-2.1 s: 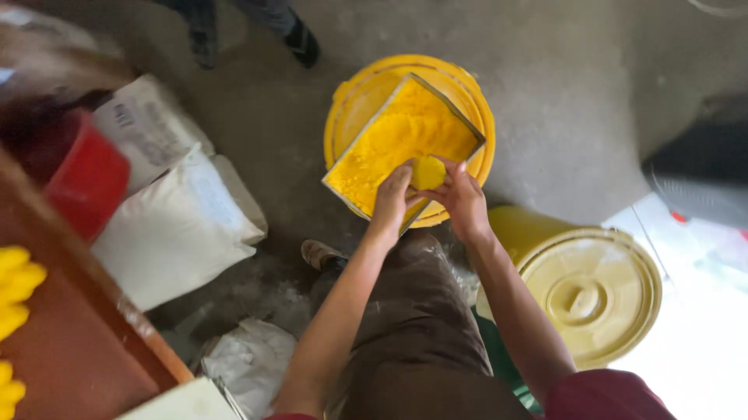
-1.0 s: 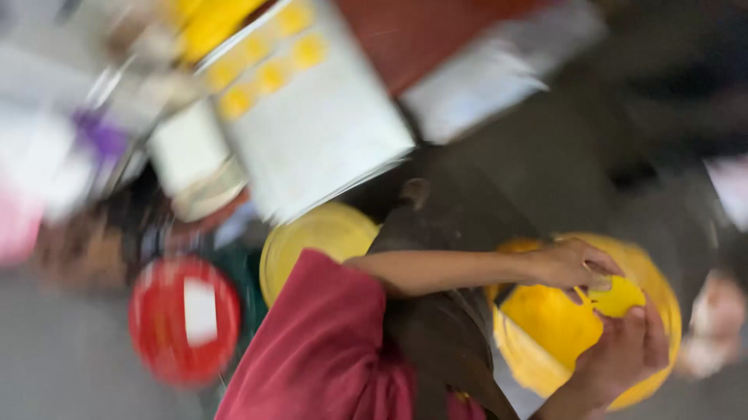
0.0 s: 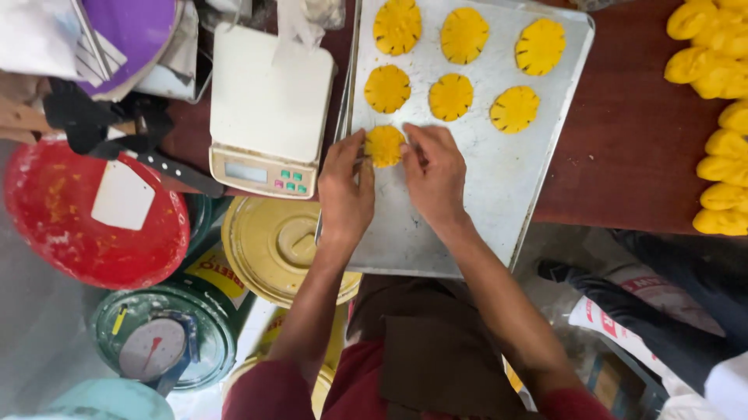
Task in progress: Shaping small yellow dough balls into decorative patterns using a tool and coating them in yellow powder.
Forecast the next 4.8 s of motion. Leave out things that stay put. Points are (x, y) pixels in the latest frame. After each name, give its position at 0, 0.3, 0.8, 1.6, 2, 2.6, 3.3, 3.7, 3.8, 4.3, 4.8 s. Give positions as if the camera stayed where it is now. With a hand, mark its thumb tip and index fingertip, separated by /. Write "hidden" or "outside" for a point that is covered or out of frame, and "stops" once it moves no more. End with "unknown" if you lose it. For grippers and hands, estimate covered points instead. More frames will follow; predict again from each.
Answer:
yellow dough piece: hidden hidden hidden hidden hidden (680, 218) (669, 198) (680, 211) (676, 202) (670, 197) (687, 195)
left hand: (366, 164)/(361, 132) (364, 156)/(360, 125) (406, 178)/(403, 144) (575, 229)/(602, 215) (716, 93)/outside (632, 228)/(676, 201) (676, 197)/(692, 194) (680, 207)/(700, 200) (676, 202)/(683, 199) (675, 200)/(688, 197) (683, 200)/(686, 192)
right hand: (405, 148)/(403, 129) (400, 150)/(398, 137) (462, 196)/(462, 177) (544, 355)/(546, 341) (576, 321)/(576, 313) (666, 309)/(676, 300) (677, 207)/(688, 204) (693, 223)/(714, 208) (681, 215)/(693, 205) (674, 207)/(690, 200) (703, 206)/(708, 205)

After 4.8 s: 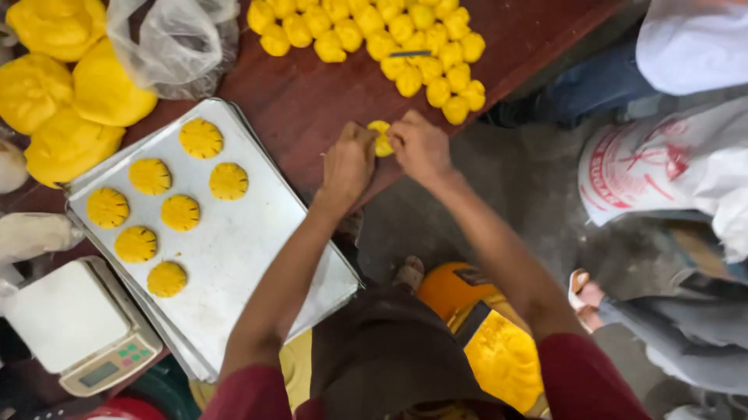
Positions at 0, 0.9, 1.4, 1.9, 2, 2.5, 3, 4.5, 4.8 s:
yellow dough piece: (380, 138) (377, 142) (389, 151) (370, 141) (368, 136) (376, 140) (377, 211) (507, 260) (518, 277)
thin metal blade: (410, 54) (410, 54) (410, 54) (410, 54) (410, 54) (397, 61) (454, 157) hidden (542, 281)
left hand: (372, 147)/(372, 139) (375, 143)/(366, 116) (391, 165)/(391, 151) (401, 182)/(375, 138) (392, 176)/(370, 132) (372, 142)/(370, 130) (383, 212)/(375, 190) (526, 275)/(536, 242) (542, 293)/(549, 256)
right hand: (392, 136)/(393, 132) (445, 111)/(441, 65) (551, 266)/(539, 239) (434, 153)/(433, 137) (411, 133)/(411, 120) (404, 64)/(394, 46) (459, 162)/(453, 154) (574, 300)/(579, 304) (572, 304)/(577, 308)

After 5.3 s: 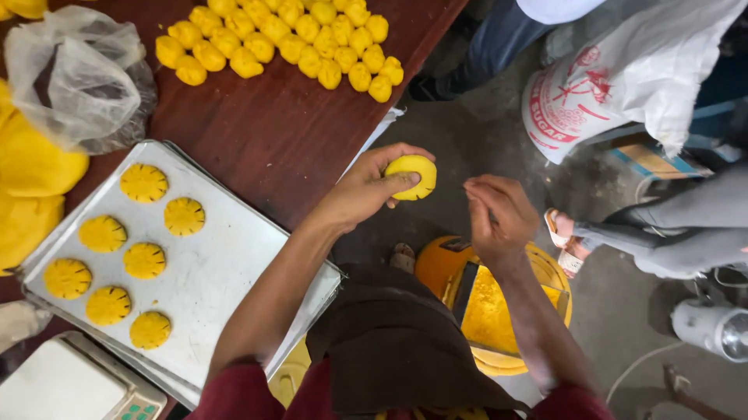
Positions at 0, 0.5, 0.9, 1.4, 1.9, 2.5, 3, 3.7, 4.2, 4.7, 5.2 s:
yellow dough piece: (410, 177) (445, 193) (447, 204) (426, 190) (446, 203) (417, 194) (433, 200) (411, 201) (428, 212) (428, 219) (416, 206)
thin metal blade: (493, 205) (481, 204) (471, 203) (450, 198) (445, 198) (440, 198) hidden hidden hidden hidden hidden
left hand: (421, 178)/(432, 159) (456, 196)/(456, 173) (461, 204)/(466, 173) (440, 196)/(450, 163) (454, 202)/(460, 189) (428, 188)/(432, 173) (441, 198)/(449, 180) (424, 202)/(429, 183) (440, 219)/(441, 192) (437, 224)/(440, 178) (430, 211)/(433, 171)
right hand: (475, 188)/(473, 185) (508, 197)/(509, 195) (489, 205)/(489, 204) (469, 199)/(465, 194) (511, 204)/(512, 202) (453, 200)/(452, 196) (495, 214)/(495, 212) (467, 205)/(468, 203) (487, 213)/(487, 211) (470, 215)/(471, 212) (464, 207)/(462, 204)

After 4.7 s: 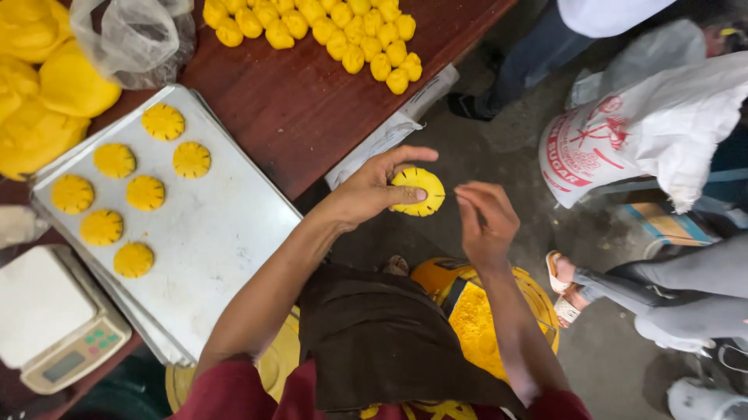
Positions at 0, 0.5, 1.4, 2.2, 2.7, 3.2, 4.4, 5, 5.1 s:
yellow dough piece: (417, 191) (411, 181) (263, 142) (372, 93) (618, 289) hidden (467, 278) (174, 239) (173, 234)
left hand: (425, 195)/(436, 156) (421, 185)/(432, 151) (242, 131)/(254, 123) (351, 83)/(350, 54) (520, 198)/(533, 181) (463, 184)/(473, 166) (448, 272)/(448, 262) (153, 264)/(141, 253) (141, 269)/(119, 257)
right hand: (459, 197)/(460, 193) (454, 186)/(452, 181) (314, 93)/(311, 84) (391, 83)/(403, 63) (630, 284)/(667, 284) (506, 218)/(549, 218) (476, 286)/(471, 266) (168, 237)/(162, 224) (168, 232)/(157, 217)

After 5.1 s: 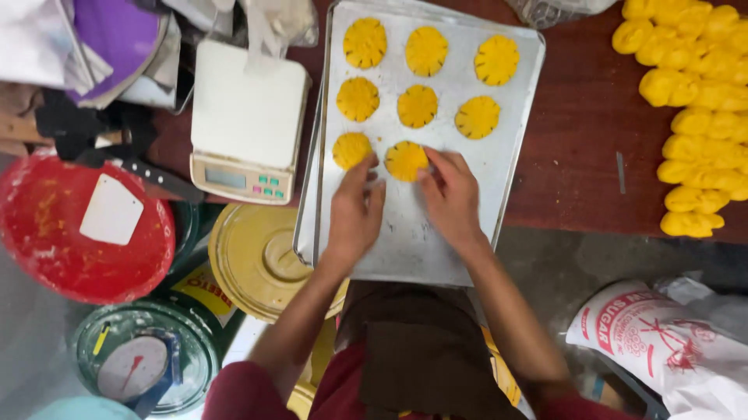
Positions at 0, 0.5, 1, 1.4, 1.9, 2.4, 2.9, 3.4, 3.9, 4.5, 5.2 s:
yellow dough piece: (676, 224) (676, 224) (676, 224) (676, 224) (685, 225) (675, 217) (645, 208) (568, 192) (572, 183) (556, 200) (570, 190)
left hand: (382, 185)/(374, 157) (393, 179)/(390, 143) (425, 191)/(436, 170) (527, 219)/(548, 198) (709, 261)/(745, 249) (672, 250)/(722, 239) (666, 222)/(699, 206) (579, 209)/(599, 193) (580, 197)/(600, 182) (583, 197)/(591, 191) (524, 180)/(545, 161)
right hand: (423, 171)/(425, 149) (430, 168)/(433, 146) (557, 321)/(566, 307) (556, 359)/(563, 349) (539, 381)/(549, 376) (553, 379)/(559, 373) (572, 321)/(580, 312) (592, 213)/(611, 198) (589, 211)/(609, 192) (591, 204)/(595, 205) (563, 122)/(615, 85)

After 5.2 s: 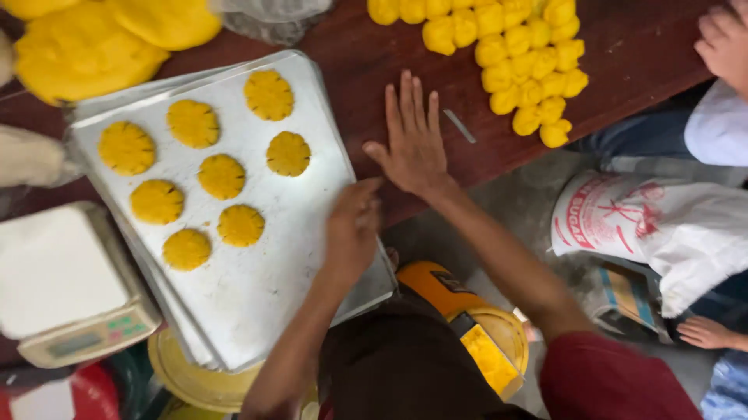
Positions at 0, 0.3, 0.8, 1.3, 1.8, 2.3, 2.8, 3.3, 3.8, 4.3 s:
yellow dough piece: (440, 177) (440, 171) (458, 177) (428, 162) (437, 167) (453, 190) (543, 279) (592, 320) (632, 409) outside
thin metal blade: (459, 126) (459, 126) (459, 126) (458, 125) (450, 123) (481, 174) (518, 294) (574, 337) (587, 395) outside
left hand: (368, 201)/(376, 175) (439, 168)/(449, 139) (458, 208)/(461, 190) (451, 222)/(440, 167) (437, 171)/(435, 149) (457, 191)/(456, 179) (564, 292)/(562, 269) (616, 338)/(629, 311) outside/(677, 408) outside
right hand: (376, 127)/(399, 73) (568, 146)/(567, 104) (535, 267)/(539, 247) (466, 137)/(481, 124) (469, 136)/(474, 137) (496, 197)/(497, 192) (543, 324)/(547, 317) (622, 375)/(639, 379) outside outside

